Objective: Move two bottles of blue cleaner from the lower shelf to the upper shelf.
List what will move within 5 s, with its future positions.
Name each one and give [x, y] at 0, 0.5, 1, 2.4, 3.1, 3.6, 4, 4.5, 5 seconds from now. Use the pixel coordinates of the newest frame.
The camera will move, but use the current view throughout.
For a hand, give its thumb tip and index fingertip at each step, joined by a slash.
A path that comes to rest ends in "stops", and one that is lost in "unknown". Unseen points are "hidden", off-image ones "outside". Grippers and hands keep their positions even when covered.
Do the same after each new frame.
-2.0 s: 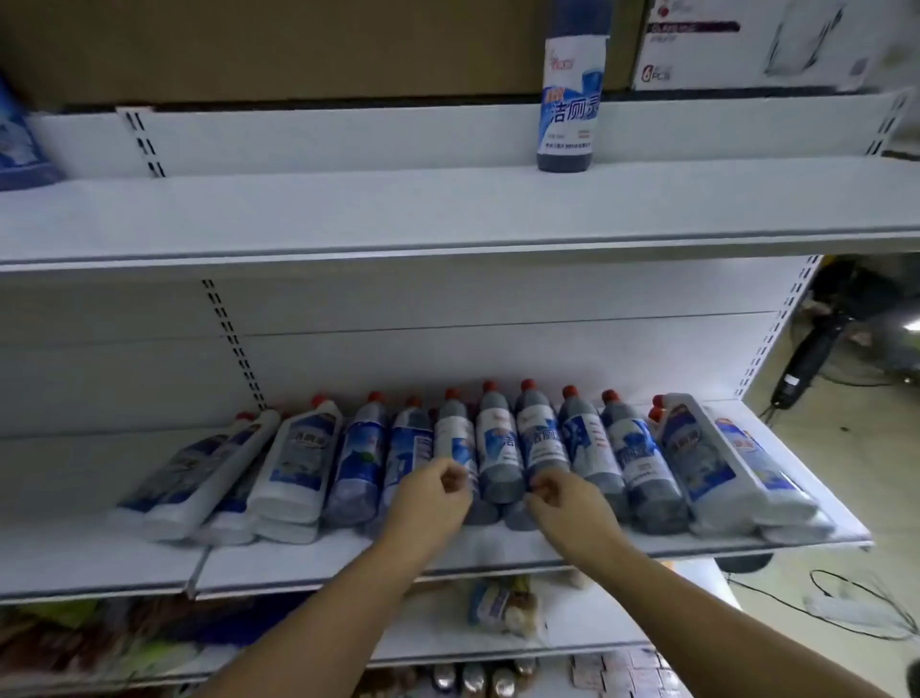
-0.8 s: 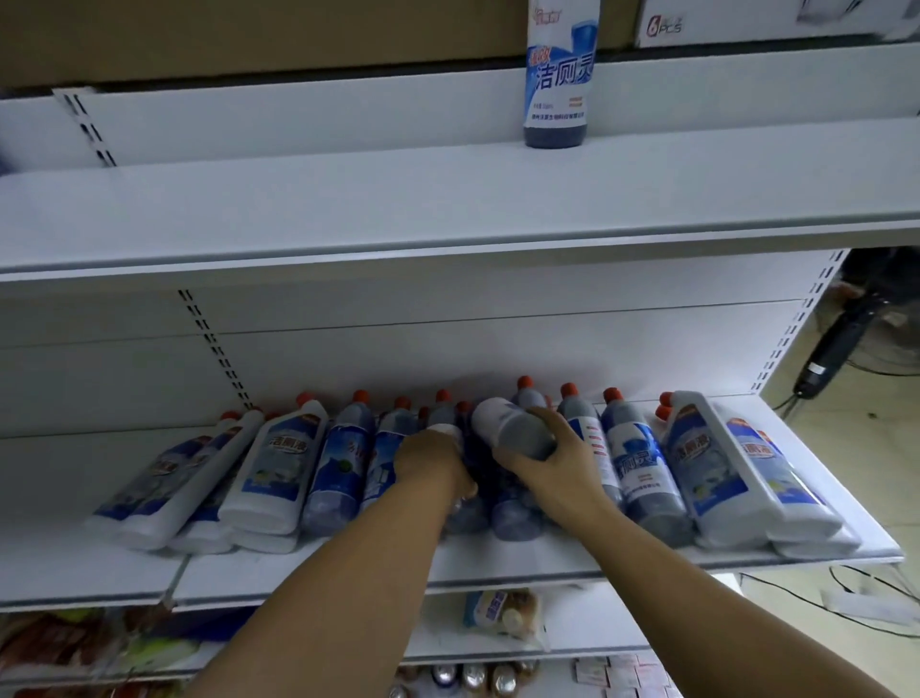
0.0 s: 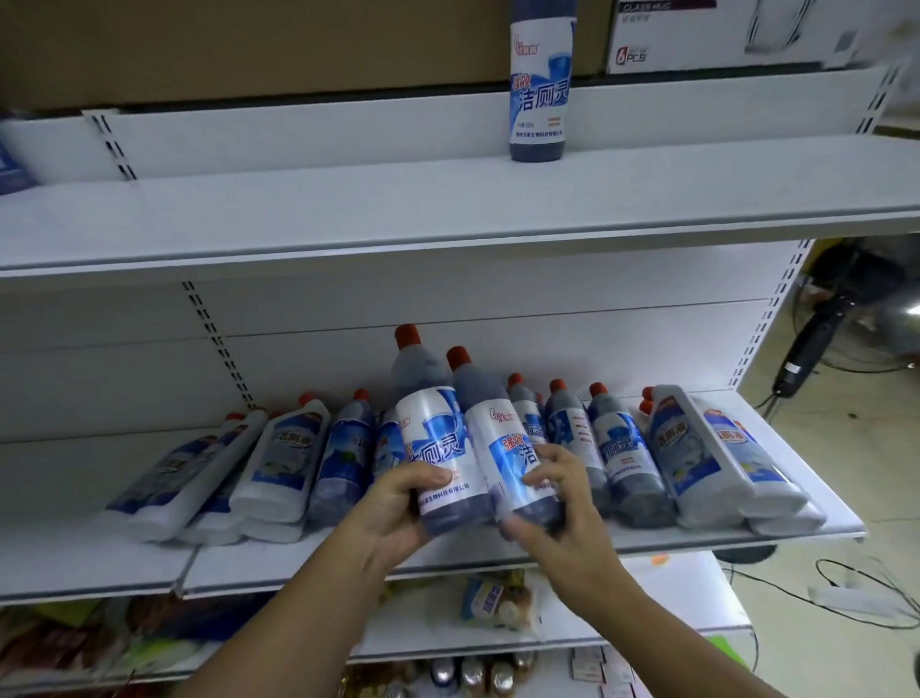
blue cleaner bottle with red cap: [436, 436] [481, 493] [566, 505] [480, 18] [481, 56] [480, 55] [490, 60] stops
blue cleaner bottle with red cap: [502, 443] [581, 519] [749, 584] outside [610, 43] stops
left hand: [461, 500]/[479, 450] [504, 567]/[500, 495] [558, 617]/[583, 522] [529, 94]/[494, 51] [497, 146]/[487, 86] [494, 148]/[464, 107] [490, 134]/[451, 93] [629, 287]/[629, 303] [545, 452]/[507, 443]
right hand: [498, 514]/[516, 485] [575, 594]/[559, 499] [749, 672]/[704, 543] [653, 32]/outside [598, 114]/[608, 52] [601, 122]/[610, 75] [630, 137]/[628, 74] [786, 173]/[765, 184] [628, 446]/[645, 448]

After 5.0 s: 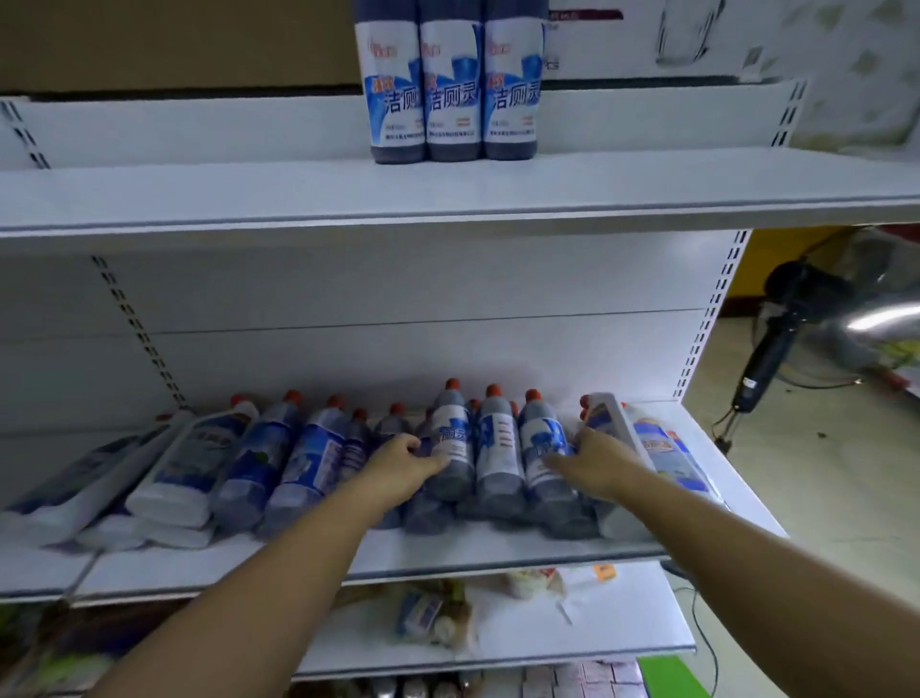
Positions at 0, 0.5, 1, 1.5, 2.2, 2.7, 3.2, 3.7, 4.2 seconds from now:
blue cleaner bottle with red cap: [450, 442] [442, 432] [477, 472] [496, 569] outside outside [369, 56] [381, 45] [384, 51]
blue cleaner bottle with red cap: [546, 453] [542, 443] [597, 453] [663, 542] outside outside [444, 51] [461, 44] [464, 56]
left hand: [456, 455]/[426, 446] [467, 434]/[442, 444] [482, 524]/[471, 476] [532, 604]/[476, 504] [395, 11]/outside [416, 80]/[395, 11] [409, 158]/[391, 76] [408, 159]/[389, 86] [395, 162]/[393, 113]
right hand: [541, 450]/[564, 454] [534, 441]/[554, 449] [588, 485]/[577, 458] [642, 604]/[611, 499] outside [467, 38]/outside [447, 118]/[446, 68] [446, 114]/[452, 71] [451, 118]/[459, 82]

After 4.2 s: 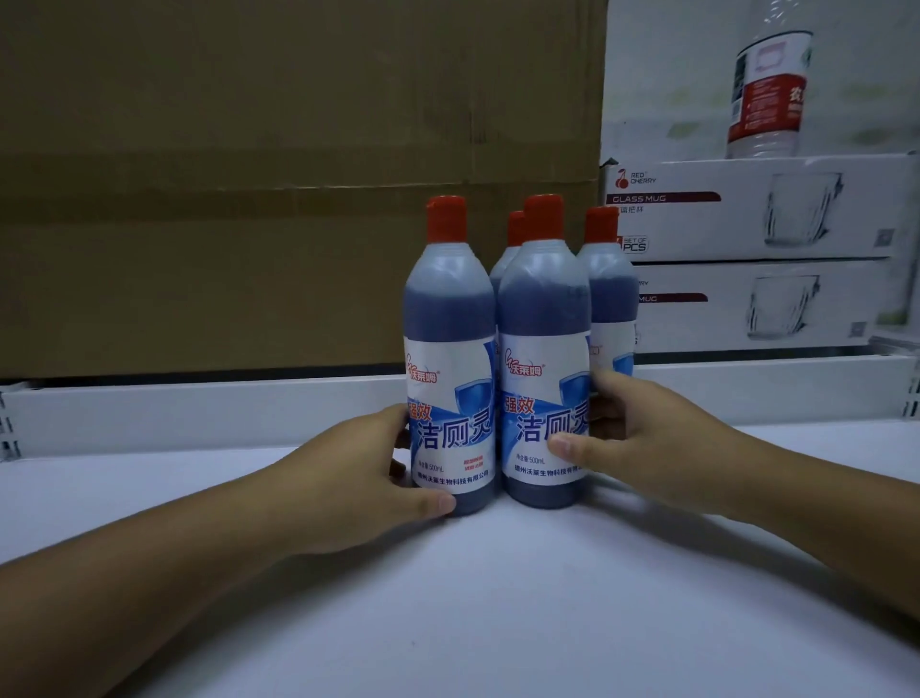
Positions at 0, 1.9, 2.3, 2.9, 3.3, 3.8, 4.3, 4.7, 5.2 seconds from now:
blue cleaner bottle with red cap: hidden outside outside outside outside outside hidden outside [642, 353]
blue cleaner bottle with red cap: outside outside outside outside outside outside hidden [483, 437] [439, 391]
left hand: [461, 498]/[457, 422] outside unknown
right hand: [538, 440]/[537, 381] outside outside outside outside unknown

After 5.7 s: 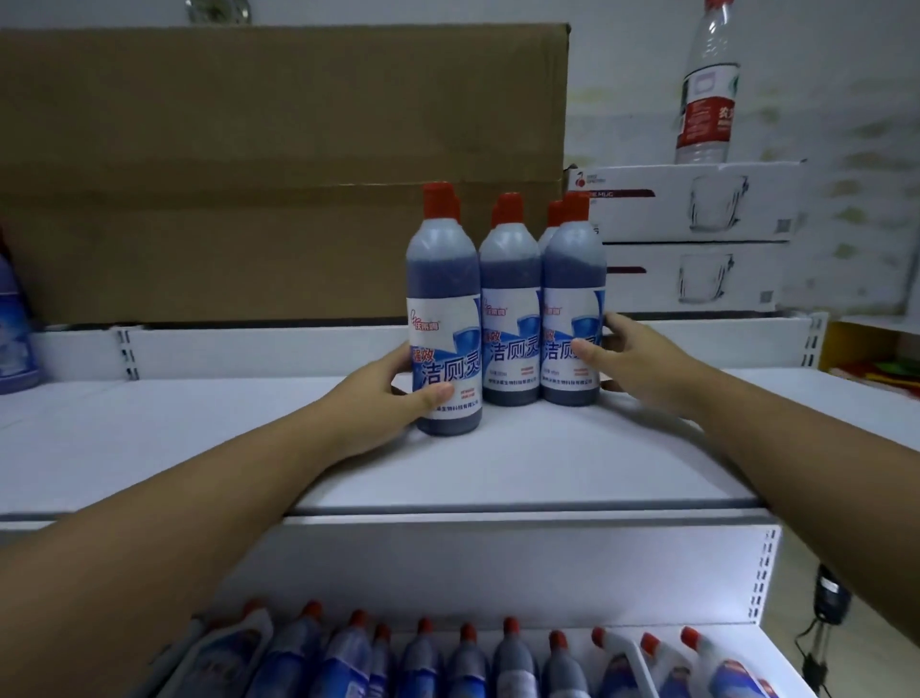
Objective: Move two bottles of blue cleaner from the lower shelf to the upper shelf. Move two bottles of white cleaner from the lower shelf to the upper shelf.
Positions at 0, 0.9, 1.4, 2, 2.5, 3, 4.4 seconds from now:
blue cleaner bottle with red cap: [574, 302] [567, 382] [567, 382] [567, 382] [567, 382] [567, 382] hidden
blue cleaner bottle with red cap: outside outside outside outside outside outside [531, 321]
blue cleaner bottle with red cap: outside outside outside outside outside outside [599, 316]
left hand: [457, 379]/[451, 343] outside outside [555, 683]/[532, 671] outside outside [563, 399]/[500, 356]
right hand: [569, 342]/[572, 315] outside outside outside outside outside [599, 371]/[616, 346]

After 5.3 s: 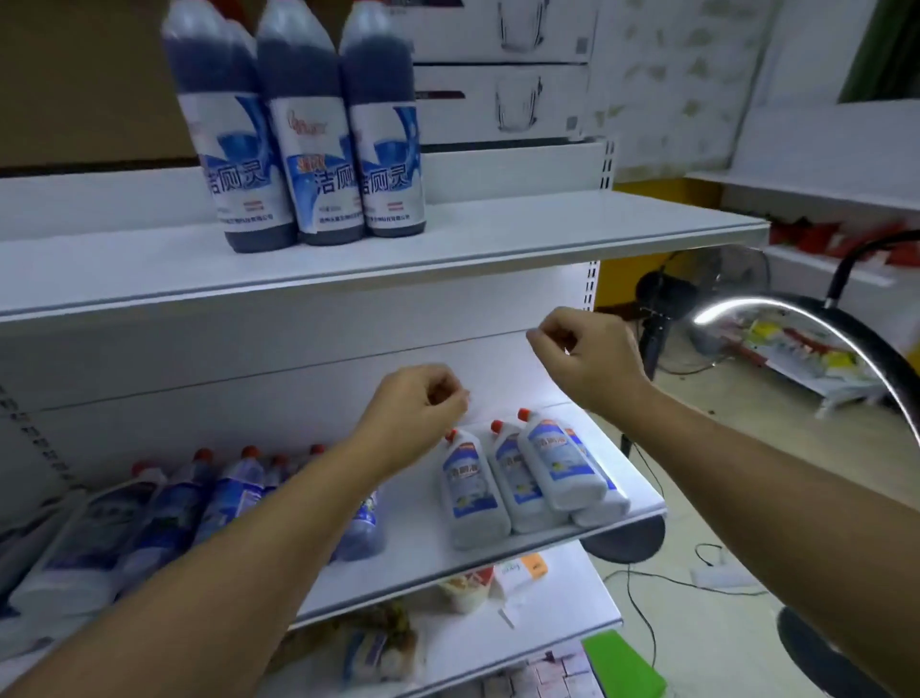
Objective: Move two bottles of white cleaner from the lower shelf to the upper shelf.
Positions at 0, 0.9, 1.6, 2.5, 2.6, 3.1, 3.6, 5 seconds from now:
white angled-neck cleaner bottle: [470, 489] [469, 479] [95, 641] hidden hidden hidden hidden outside
white angled-neck cleaner bottle: [559, 459] [554, 446] [257, 570] hidden hidden hidden hidden outside
left hand: [467, 392]/[466, 405] [487, 493]/[465, 489] outside/[140, 655] unknown
right hand: [532, 326]/[535, 341] [537, 466]/[566, 454] [268, 636]/[285, 581] unknown

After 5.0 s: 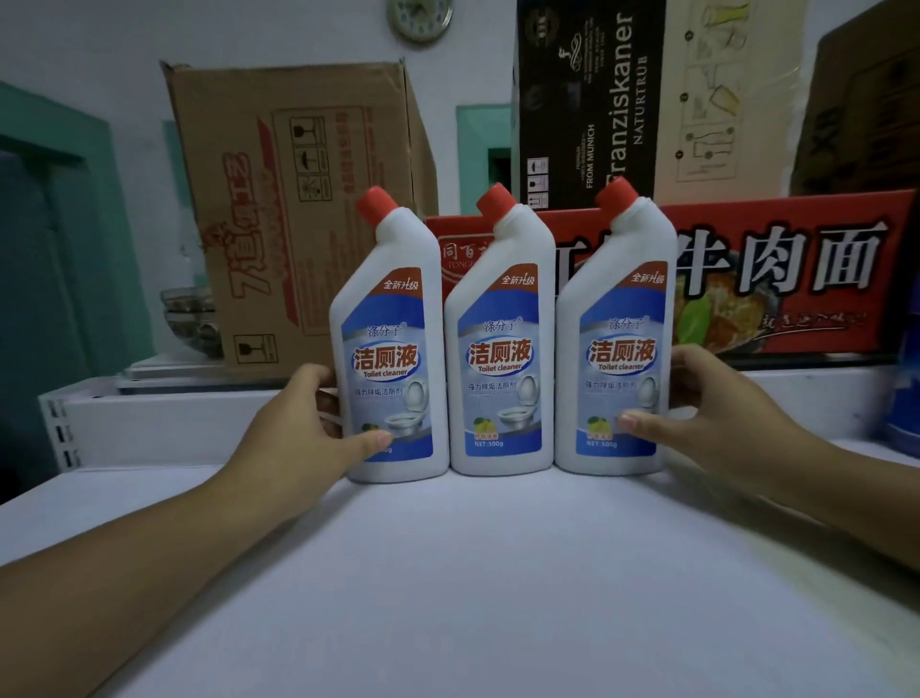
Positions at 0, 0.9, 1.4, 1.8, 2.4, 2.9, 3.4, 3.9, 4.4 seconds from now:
white angled-neck cleaner bottle: [390, 345] [339, 388] hidden hidden hidden hidden hidden hidden hidden
white angled-neck cleaner bottle: [615, 334] [745, 433] hidden hidden hidden hidden hidden hidden hidden
left hand: [395, 429]/[355, 382] [610, 573]/[570, 500] outside unknown
right hand: [611, 416]/[630, 363] [736, 427]/[731, 397] unknown

